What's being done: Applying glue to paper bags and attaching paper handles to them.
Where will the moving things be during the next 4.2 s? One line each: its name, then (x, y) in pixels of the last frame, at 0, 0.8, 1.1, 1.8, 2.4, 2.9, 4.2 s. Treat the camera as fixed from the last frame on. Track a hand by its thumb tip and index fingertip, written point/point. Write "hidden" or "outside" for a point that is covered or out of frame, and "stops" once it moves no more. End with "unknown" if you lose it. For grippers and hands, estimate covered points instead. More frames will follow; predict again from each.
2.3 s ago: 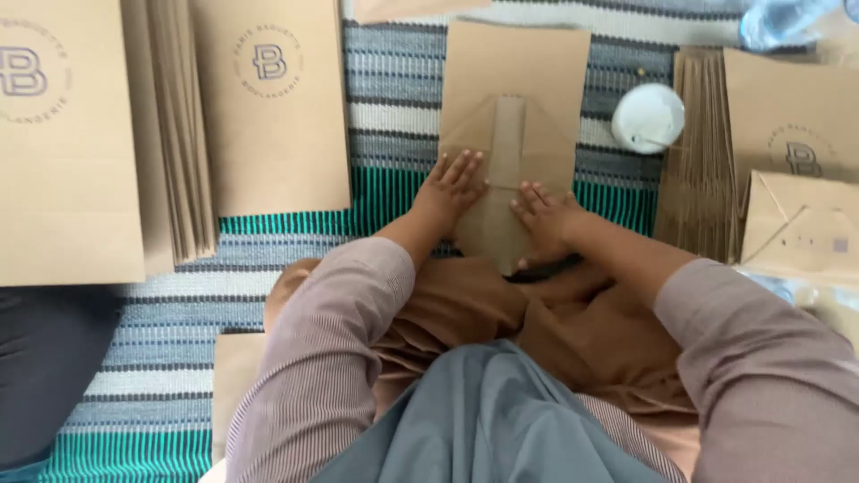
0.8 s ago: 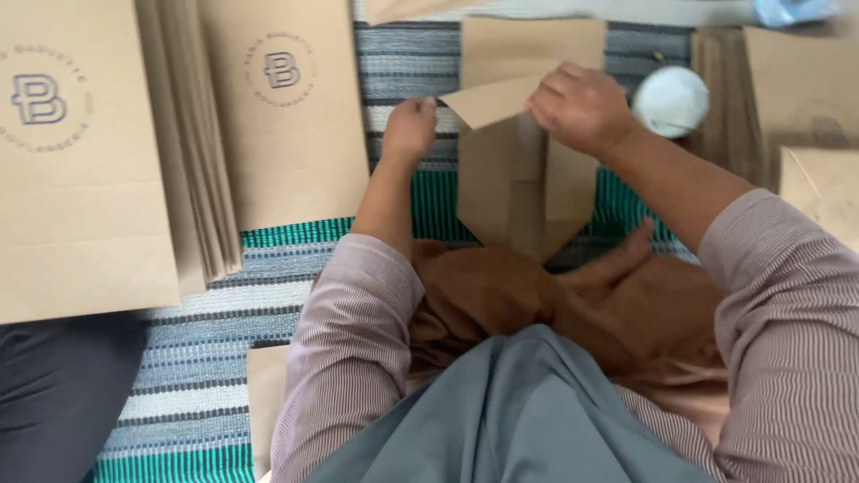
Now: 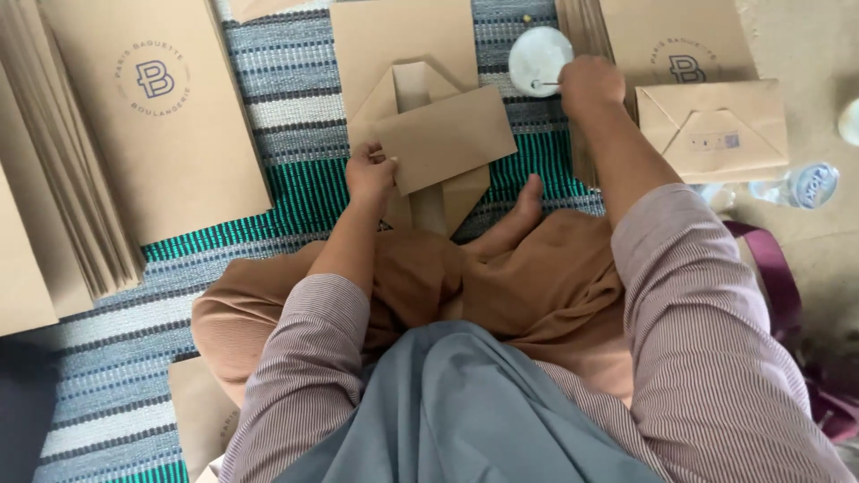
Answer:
thin glue applicator stick: (549, 83) (536, 69) (542, 66) (413, 128) (421, 159) (424, 166) (450, 145)
right hand: (574, 93)/(572, 87) (551, 64)/(552, 74) (561, 68)/(562, 80) (434, 120)/(454, 130) (436, 151)/(453, 159) (439, 153)/(450, 159) (467, 140)/(475, 149)

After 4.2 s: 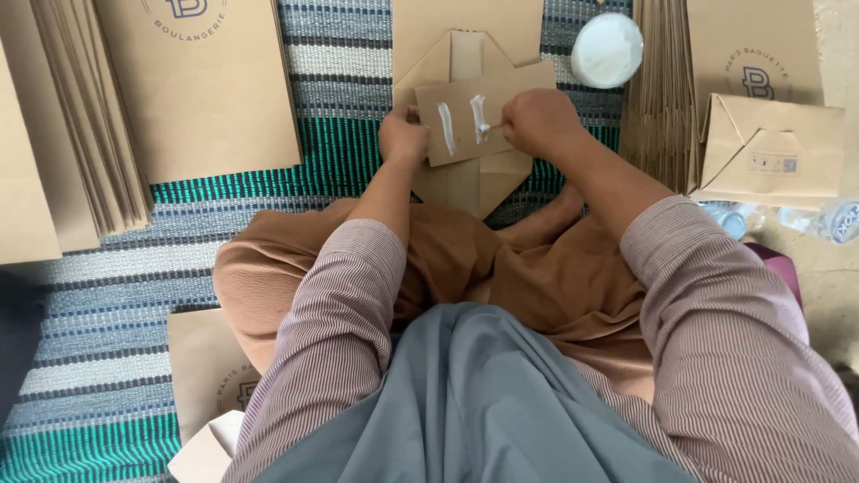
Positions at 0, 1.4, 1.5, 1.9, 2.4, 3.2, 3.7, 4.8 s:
thin glue applicator stick: (494, 126) (619, 46) (591, 55) (537, 92) (531, 81) (532, 89) (533, 94) (500, 93)
right hand: (511, 123)/(516, 134) (648, 53)/(651, 68) (615, 50)/(616, 63) (554, 89)/(560, 104) (553, 79)/(559, 97) (554, 79)/(559, 98) (553, 97)/(558, 111) (512, 95)/(514, 103)

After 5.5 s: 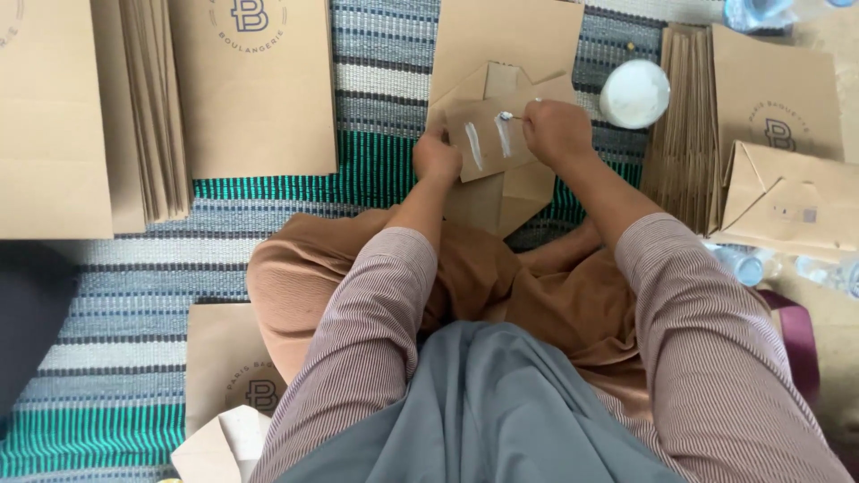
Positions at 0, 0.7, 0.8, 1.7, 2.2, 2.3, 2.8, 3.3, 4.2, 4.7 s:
rectangular brown cardboard insert: (511, 129) (473, 97) (478, 96) (553, 151) (545, 155) (544, 155) (551, 152) (501, 158) (493, 148) (495, 147)
thin glue applicator stick: (515, 118) (640, 98) (641, 99) (654, 107) stops
left hand: (455, 150)/(450, 133) (411, 118)/(405, 101) (413, 119)/(403, 103) (444, 139)/(454, 111) (469, 153)/(447, 112) (473, 153)/(448, 110) (462, 165)/(449, 102) (471, 167)/(453, 116) (447, 167)/(451, 116) (453, 177)/(451, 113)
right hand: (529, 121)/(533, 131) (658, 89)/(663, 93) (644, 75)/(642, 67) (612, 166)/(610, 161) (609, 168)/(605, 164) (605, 168)/(604, 165) (607, 169)/(606, 161) (556, 175)/(552, 170) (550, 151)/(547, 152) (551, 151)/(556, 144)

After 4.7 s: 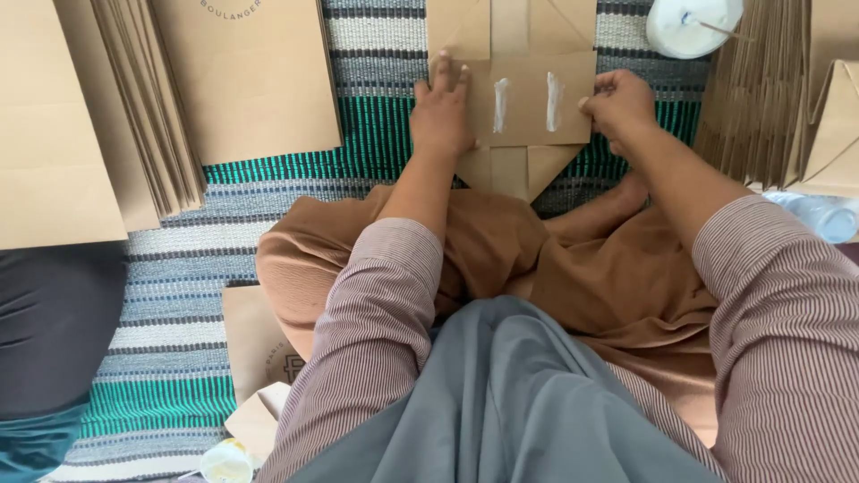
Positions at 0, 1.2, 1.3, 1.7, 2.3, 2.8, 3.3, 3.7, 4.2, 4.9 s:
left hand: (469, 141)/(462, 66) (477, 143)/(465, 67) (477, 144)/(464, 69) (477, 144)/(465, 68) (478, 143)/(465, 67) (479, 143)/(466, 67) (479, 146)/(470, 69) (474, 151)/(478, 65) (473, 150)/(480, 61) (473, 156)/(474, 67)
right hand: (584, 99)/(590, 89) (586, 97)/(591, 89) (581, 99)/(588, 90) (585, 97)/(590, 90) (585, 96)/(593, 86) (582, 99)/(588, 92) (582, 100)/(599, 82) (579, 102)/(593, 82) (584, 81)/(577, 85) (491, 47)/(476, 15)

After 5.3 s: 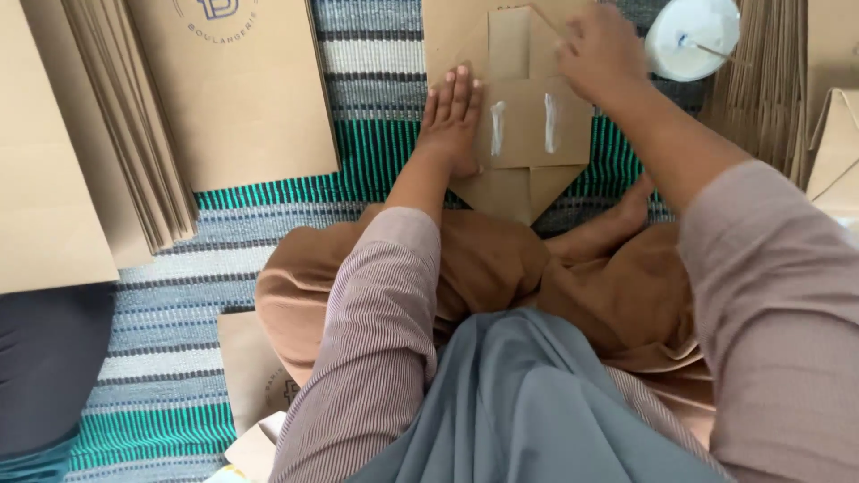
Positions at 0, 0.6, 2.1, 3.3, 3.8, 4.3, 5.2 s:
left hand: (476, 167)/(476, 82) (494, 156)/(478, 79) (485, 137)/(520, 85) (490, 165)/(512, 79) (511, 138)/(523, 80) (485, 146)/(521, 90) (527, 155)/(573, 96)
right hand: (560, 38)/(573, 21) (584, 73)/(579, 75) (601, 102)/(591, 92) (568, 112)/(552, 102) (610, 107)/(577, 108) (606, 80)/(578, 73) (626, 77)/(593, 67)

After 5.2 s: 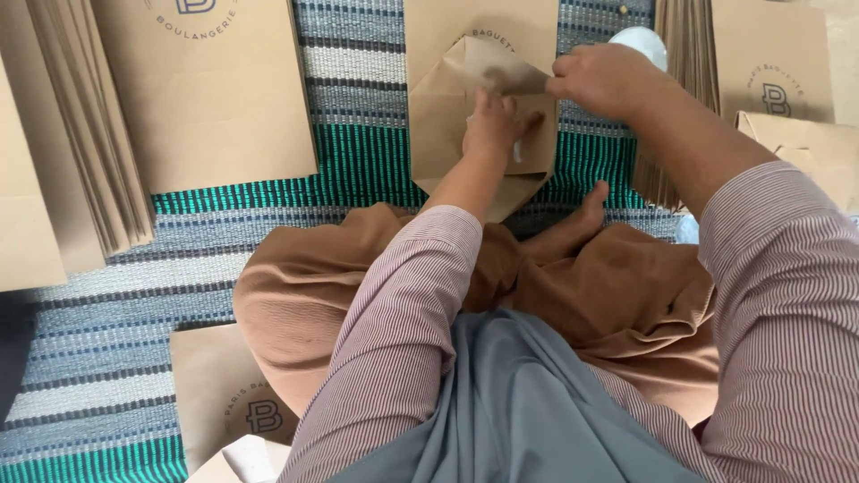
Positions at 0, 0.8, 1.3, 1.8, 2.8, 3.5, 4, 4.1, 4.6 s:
left hand: (501, 163)/(541, 111) (488, 149)/(499, 125) (515, 168)/(517, 125) (516, 152)/(517, 144) (437, 115)/(461, 82) (452, 103)/(444, 87) (442, 91)/(450, 58) (456, 99)/(451, 61) (454, 136)/(453, 96)
right hand: (584, 97)/(557, 87) (559, 134)/(552, 94) (555, 159)/(543, 93) (548, 164)/(549, 95) (520, 170)/(500, 97) (498, 78)/(495, 51) (501, 87)/(500, 56) (503, 104)/(501, 84) (479, 139)/(501, 86)

